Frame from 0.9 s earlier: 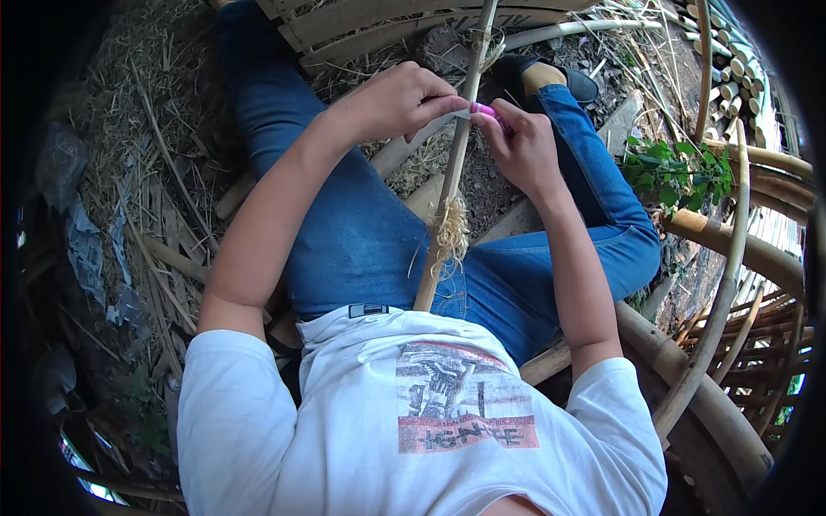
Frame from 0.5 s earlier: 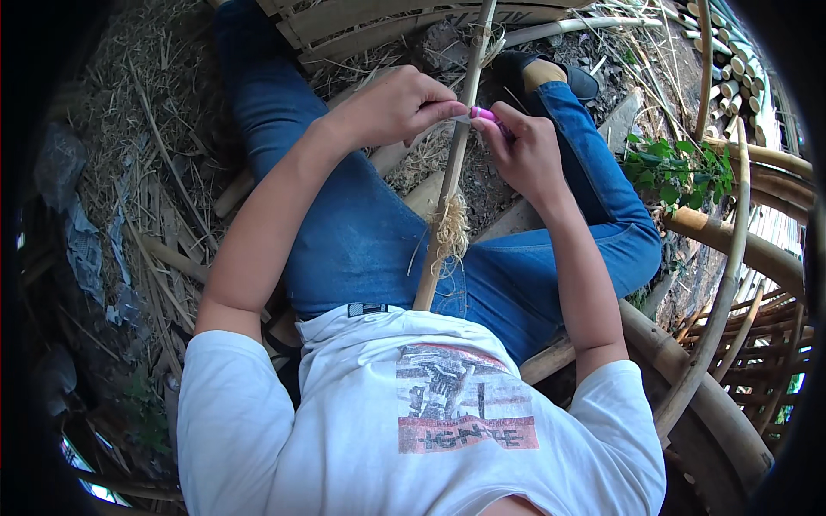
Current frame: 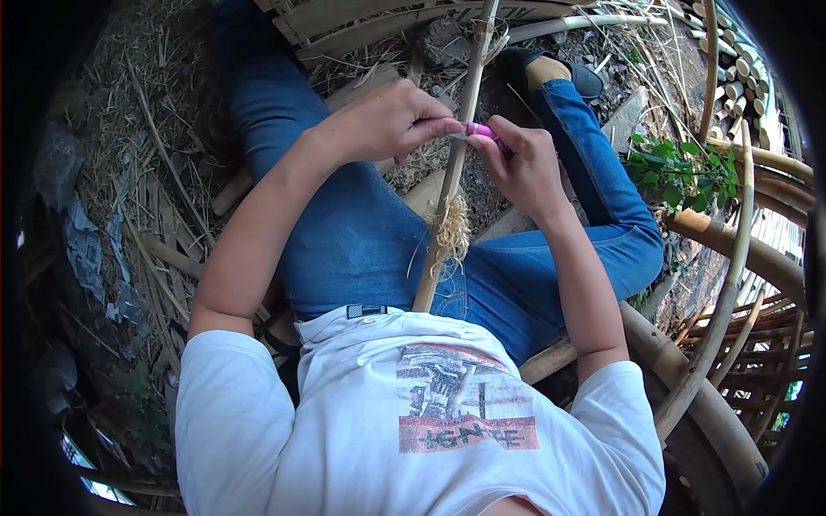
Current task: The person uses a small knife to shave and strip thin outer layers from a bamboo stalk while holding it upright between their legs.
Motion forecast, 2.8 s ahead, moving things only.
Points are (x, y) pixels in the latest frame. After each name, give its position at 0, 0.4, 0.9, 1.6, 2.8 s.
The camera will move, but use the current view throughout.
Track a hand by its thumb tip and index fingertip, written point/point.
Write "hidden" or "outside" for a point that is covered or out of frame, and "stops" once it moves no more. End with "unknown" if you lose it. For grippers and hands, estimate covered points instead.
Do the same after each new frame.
small knife with pink handle: (475, 130) (474, 139) (485, 56) (481, 77) (484, 78)
left hand: (456, 124)/(447, 131) (455, 129)/(439, 141) (468, 52)/(446, 64) (467, 77)/(440, 95) (474, 79)/(459, 97)
right hand: (468, 134)/(487, 136) (467, 139)/(486, 143) (480, 61)/(488, 57) (476, 83)/(487, 83) (478, 85)/(484, 80)

